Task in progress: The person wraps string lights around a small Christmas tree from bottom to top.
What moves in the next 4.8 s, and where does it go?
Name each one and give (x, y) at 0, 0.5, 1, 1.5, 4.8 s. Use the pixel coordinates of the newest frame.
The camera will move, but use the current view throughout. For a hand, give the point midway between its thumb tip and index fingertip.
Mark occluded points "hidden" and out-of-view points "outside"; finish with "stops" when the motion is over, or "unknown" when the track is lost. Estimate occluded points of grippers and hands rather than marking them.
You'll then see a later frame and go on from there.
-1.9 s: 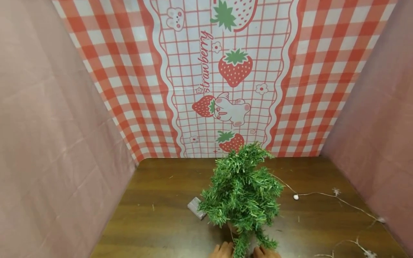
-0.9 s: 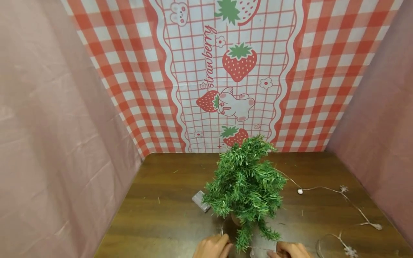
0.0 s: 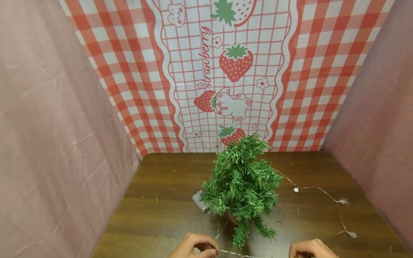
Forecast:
string lights: (248, 256) (266, 229) (285, 218) (297, 205) (318, 191)
left hand: (221, 248) (231, 238) (253, 233) (285, 241) (250, 229)
right hand: outside (302, 226) (318, 209) (323, 198) unknown

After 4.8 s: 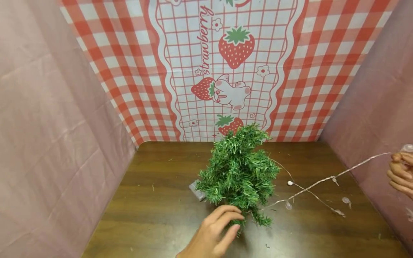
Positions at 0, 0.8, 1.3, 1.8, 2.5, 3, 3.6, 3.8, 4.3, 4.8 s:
string lights: (316, 184) (301, 169) (287, 162) (268, 144) (266, 128) (240, 121) (227, 116) (226, 116) (227, 122) (241, 112)
left hand: (245, 220) (186, 164) (181, 143) (192, 130) (213, 109) (232, 115) (216, 120) (209, 123) (205, 128) (212, 118)

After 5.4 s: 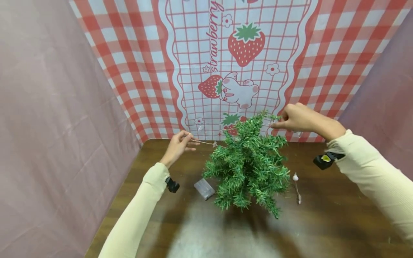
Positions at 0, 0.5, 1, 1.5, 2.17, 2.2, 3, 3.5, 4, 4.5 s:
string lights: (215, 144) (209, 148) (201, 151) (202, 147) (199, 154) (199, 154) (208, 133) (211, 147) (231, 153) (251, 175)
left hand: (198, 135) (188, 149) (179, 154) (188, 141) (185, 161) (185, 161) (175, 156) (172, 166) (172, 173) (176, 185)
right hand: (284, 128) (286, 134) (291, 131) (290, 114) (280, 123) (279, 120) (257, 78) (276, 104) (302, 133) (335, 159)

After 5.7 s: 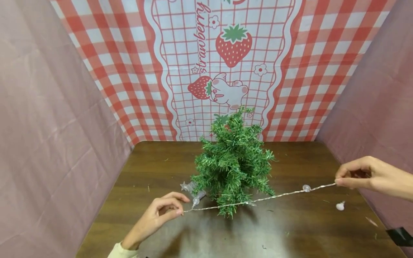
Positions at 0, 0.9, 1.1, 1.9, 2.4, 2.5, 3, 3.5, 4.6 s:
string lights: (255, 201) (272, 186) (276, 184) (275, 181) (292, 184) (288, 189) (287, 193) (289, 187) (270, 199)
left hand: (186, 212) (212, 215) (214, 215) (205, 213) (230, 209) (231, 209) (238, 215) (240, 216) (245, 215)
right hand: (341, 181) (351, 158) (358, 155) (352, 151) (360, 147) (351, 152) (306, 173) (264, 198) (289, 190)

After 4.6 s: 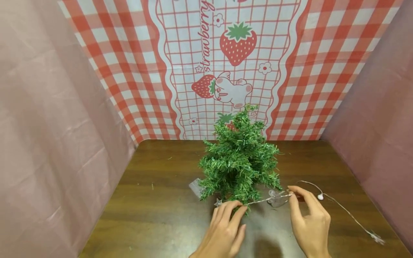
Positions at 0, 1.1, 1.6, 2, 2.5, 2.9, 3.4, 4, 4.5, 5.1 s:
string lights: (274, 198) (288, 174) (288, 184) (288, 183) (280, 181) (289, 182) (275, 181) (276, 181) (279, 183) (276, 185)
left hand: (249, 214) (216, 209) (188, 184) (189, 169) (192, 144) (205, 134) (213, 108) (222, 112) (241, 116) (237, 119)
right hand: (294, 190) (296, 161) (278, 150) (275, 143) (269, 132) (261, 121) (259, 117) (259, 108) (252, 110) (246, 101)

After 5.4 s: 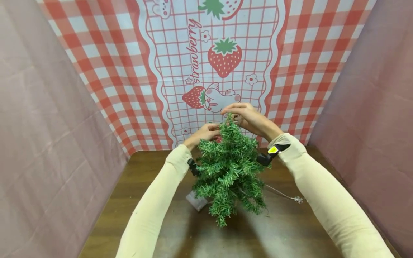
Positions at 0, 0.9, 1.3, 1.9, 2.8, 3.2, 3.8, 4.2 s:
string lights: (268, 186) (196, 158) (184, 150) (184, 149) (175, 164) (176, 170) (176, 176) (175, 175)
left hand: (226, 130) (201, 144) (184, 146) (179, 147) (172, 168) (174, 177) (177, 182) (177, 179)
right hand: (228, 111) (234, 117) (240, 117) (245, 122) (251, 131) (271, 128) (196, 199) (183, 221)

